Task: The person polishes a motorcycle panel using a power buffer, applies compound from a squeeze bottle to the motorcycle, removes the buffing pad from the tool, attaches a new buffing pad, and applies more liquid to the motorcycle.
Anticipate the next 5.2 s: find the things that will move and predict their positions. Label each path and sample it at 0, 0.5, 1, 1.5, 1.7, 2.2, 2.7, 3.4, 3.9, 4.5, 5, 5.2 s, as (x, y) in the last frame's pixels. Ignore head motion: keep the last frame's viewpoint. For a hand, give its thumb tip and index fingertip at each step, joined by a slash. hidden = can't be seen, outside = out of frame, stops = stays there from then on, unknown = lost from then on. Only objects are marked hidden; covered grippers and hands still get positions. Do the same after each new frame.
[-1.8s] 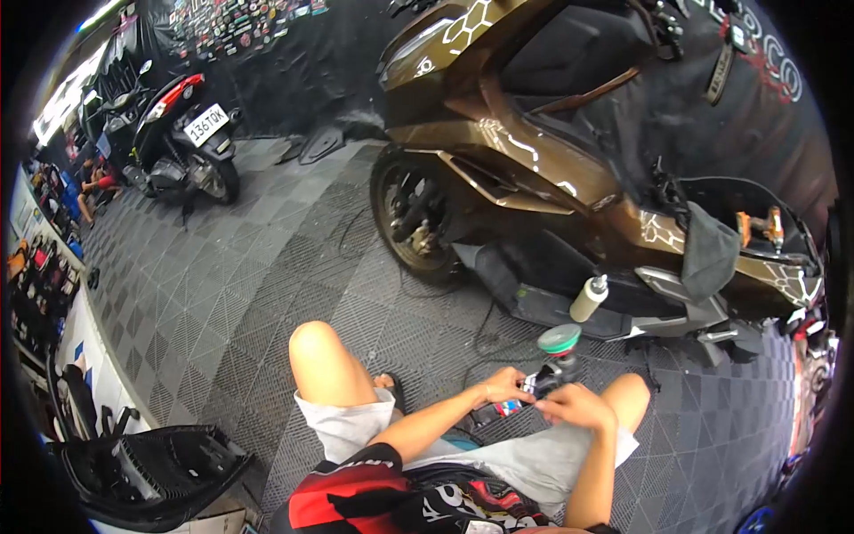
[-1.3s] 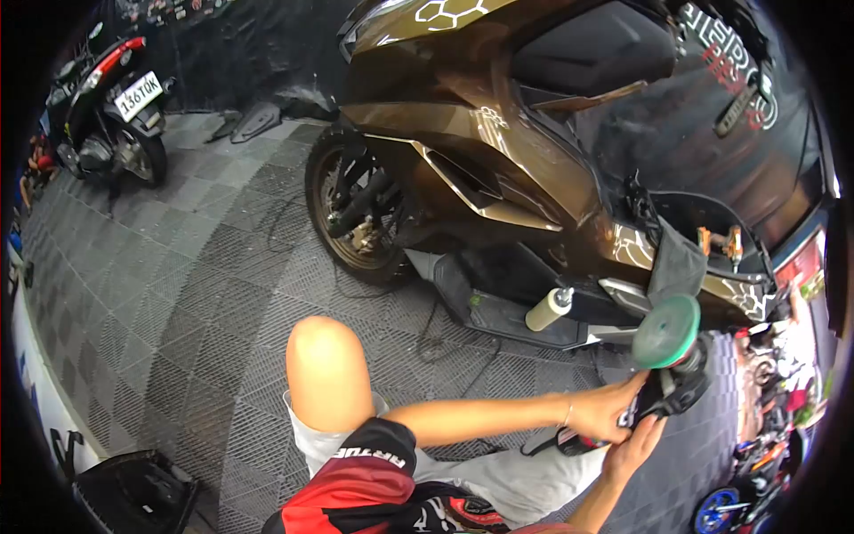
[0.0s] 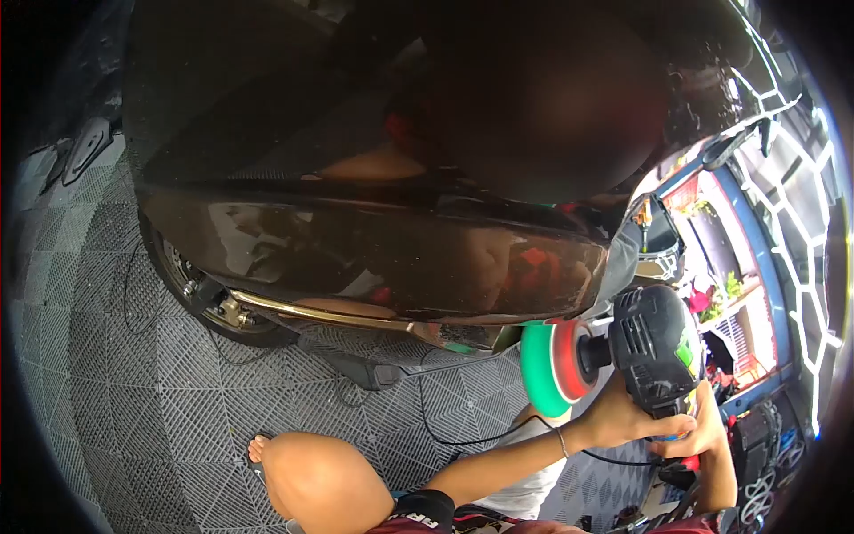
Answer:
power buffer with green foam pad: (640, 358) (639, 359) (650, 354) (633, 368) (644, 358) (643, 364) (633, 368) (619, 368) (604, 387) (673, 417) (647, 431) (643, 421)
left hand: (682, 426)/(683, 385) (687, 429)/(688, 392) (690, 421)/(693, 379) (683, 442)/(689, 399) (689, 425)/(696, 388) (692, 434)/(696, 398) (682, 446)/(687, 410) (660, 467)/(666, 421) (663, 469)/(663, 443) (651, 505)/(670, 463) (646, 511)/(662, 449) (643, 514)/(671, 460)
right hand: (657, 449)/(666, 381) (666, 453)/(678, 379) (659, 460)/(684, 384) (658, 471)/(680, 375) (659, 462)/(678, 396) (653, 476)/(676, 410) (646, 477)/(666, 406) (605, 492)/(621, 413) (613, 499)/(631, 427) (622, 525)/(607, 466) (628, 496)/(667, 422) (638, 494)/(673, 424)

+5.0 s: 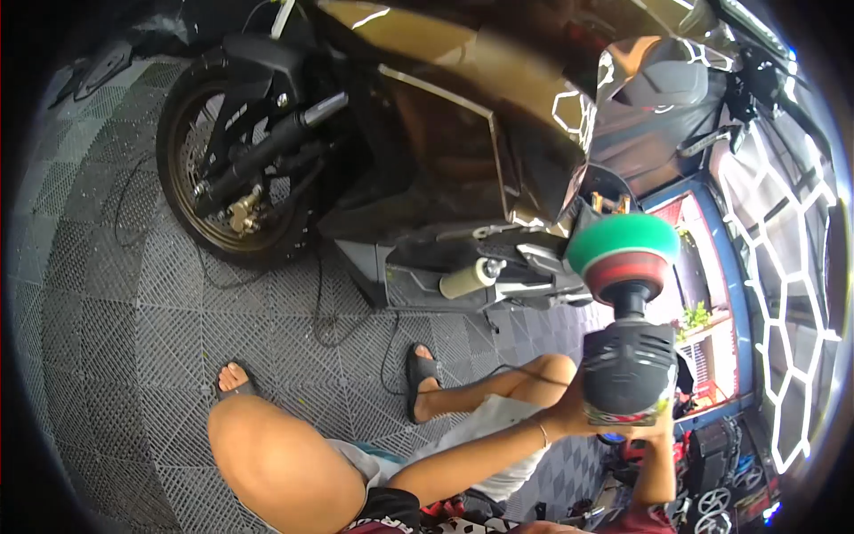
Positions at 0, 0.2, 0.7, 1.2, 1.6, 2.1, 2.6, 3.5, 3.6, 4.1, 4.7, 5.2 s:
power buffer with green foam pad: (627, 347) (624, 332) (581, 320) (571, 318) (560, 312) (564, 316) (562, 317) (625, 358) (606, 363) (508, 320) (448, 329) (442, 330)
left hand: (635, 424)/(643, 359) (634, 426)/(655, 366) (628, 409)/(664, 334) (625, 414)/(673, 334) (603, 415)/(661, 335) (600, 399)/(651, 329) (600, 399)/(649, 328) (612, 404)/(614, 362) (585, 402)/(590, 358) (515, 342)/(520, 301) (465, 352)/(466, 318) (455, 354)/(454, 320)
right hand: (612, 421)/(643, 348) (623, 416)/(651, 340) (622, 402)/(642, 321) (619, 413)/(649, 324) (612, 406)/(642, 318) (610, 399)/(640, 327) (614, 393)/(641, 321) (547, 424)/(556, 367) (524, 417)/(536, 357) (505, 345)/(505, 299) (477, 331)/(485, 292) (458, 361)/(476, 309)

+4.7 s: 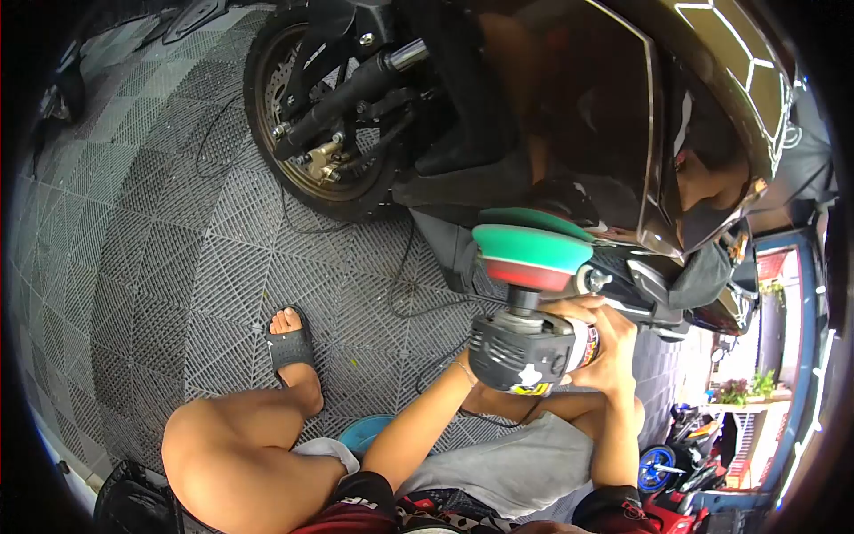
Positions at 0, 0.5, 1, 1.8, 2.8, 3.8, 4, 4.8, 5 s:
power buffer with green foam pad: (526, 340) (518, 342) (458, 277) (308, 365) (570, 229) (528, 376) (440, 382) (657, 362) (686, 396)
left hand: (536, 370)/(550, 331) (523, 371)/(536, 331) (472, 405)/(506, 337) (301, 515)/(518, 348) (535, 440)/(513, 277) (571, 448)/(590, 377) (478, 510)/(558, 400) (632, 463)/(651, 408) (639, 481)/(661, 418)
right hand: (556, 357)/(580, 312) (520, 390)/(564, 333) (470, 435)/(574, 331) (445, 469)/(543, 321) (445, 402)/(520, 328) (547, 437)/(581, 374) (479, 467)/(553, 383) (575, 435)/(598, 380) (624, 462)/(646, 395)

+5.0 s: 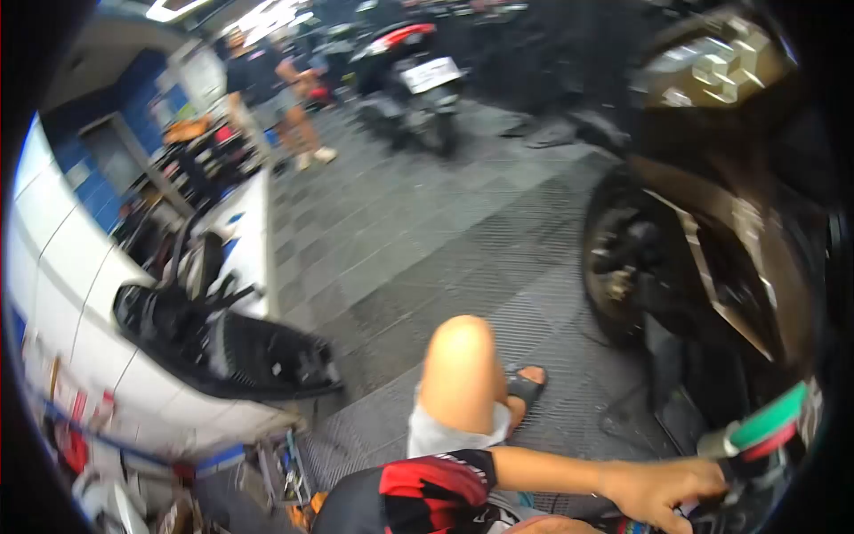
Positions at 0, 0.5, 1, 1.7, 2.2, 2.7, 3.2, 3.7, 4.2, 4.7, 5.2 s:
power buffer with green foam pad: (750, 481) hidden hidden hidden hidden (745, 485) (644, 488) (549, 461) (563, 452) (518, 436) (529, 403)
cream squeeze bottle of compound: (718, 445) (718, 445) (718, 445) (718, 445) (718, 445) (718, 445) (718, 445) (718, 445) (720, 435) hidden (648, 477)
left hand: outside/(723, 491) outside/(734, 499) outside/(741, 464) unknown
right hand: (674, 518)/(722, 494) outside/(734, 512) unknown

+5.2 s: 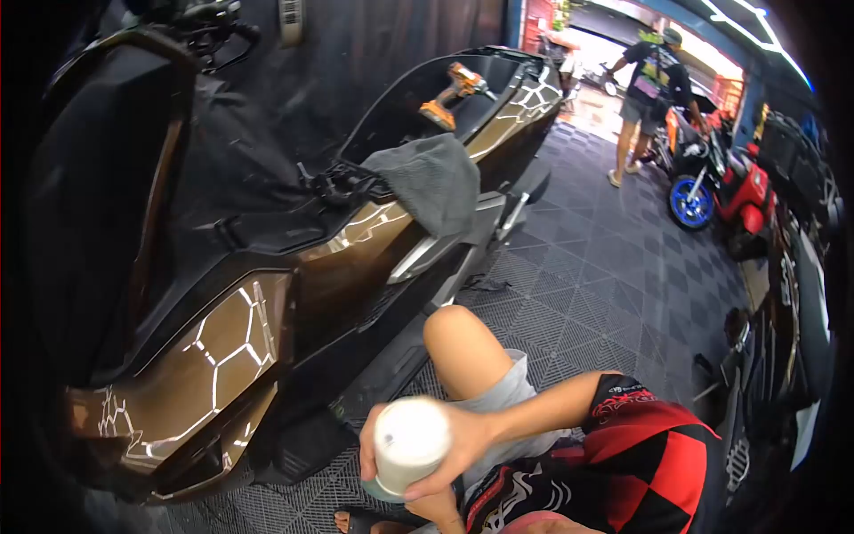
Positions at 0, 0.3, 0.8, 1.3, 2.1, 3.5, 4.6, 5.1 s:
power buffer with green foam pad: (384, 494) (404, 480) (432, 458) (428, 460) (430, 457) (406, 466) (429, 441) (433, 474)
cream squeeze bottle of compound: (410, 445) (414, 428) (347, 341) (164, 304) (154, 138) (406, 333) (409, 331) (412, 321)
left hand: (445, 457)/(414, 462) (454, 452)/(422, 455) (453, 459)/(438, 470) (450, 463)/(438, 474) (454, 461)/(438, 472) (442, 453)/(422, 468) (477, 438)/(431, 444) (456, 465)/(416, 471)
right hand: (417, 493)/(367, 448) (410, 471)/(376, 430) (487, 424)/(265, 288) (122, 386)/(104, 270) (82, 128)/(117, 99) (428, 331)/(402, 321) (416, 359)/(398, 346) (467, 424)/(453, 418)

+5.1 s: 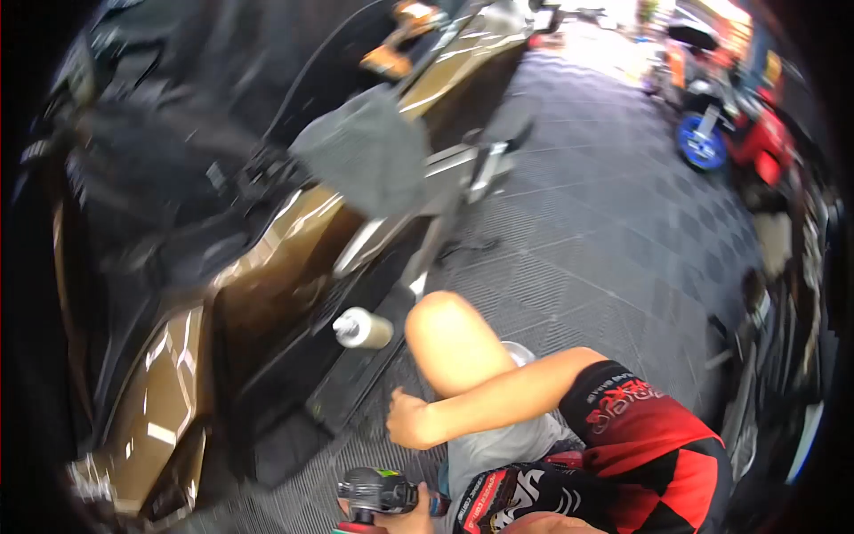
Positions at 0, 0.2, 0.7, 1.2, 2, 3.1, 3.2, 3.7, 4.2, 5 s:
power buffer with green foam pad: (379, 497) outside outside outside hidden outside outside outside hidden hidden
left hand: (405, 487)/(361, 494) (404, 519)/(364, 515) outside outside unknown
right hand: (425, 437)/(413, 427) (455, 496)/(395, 493) outside outside unknown

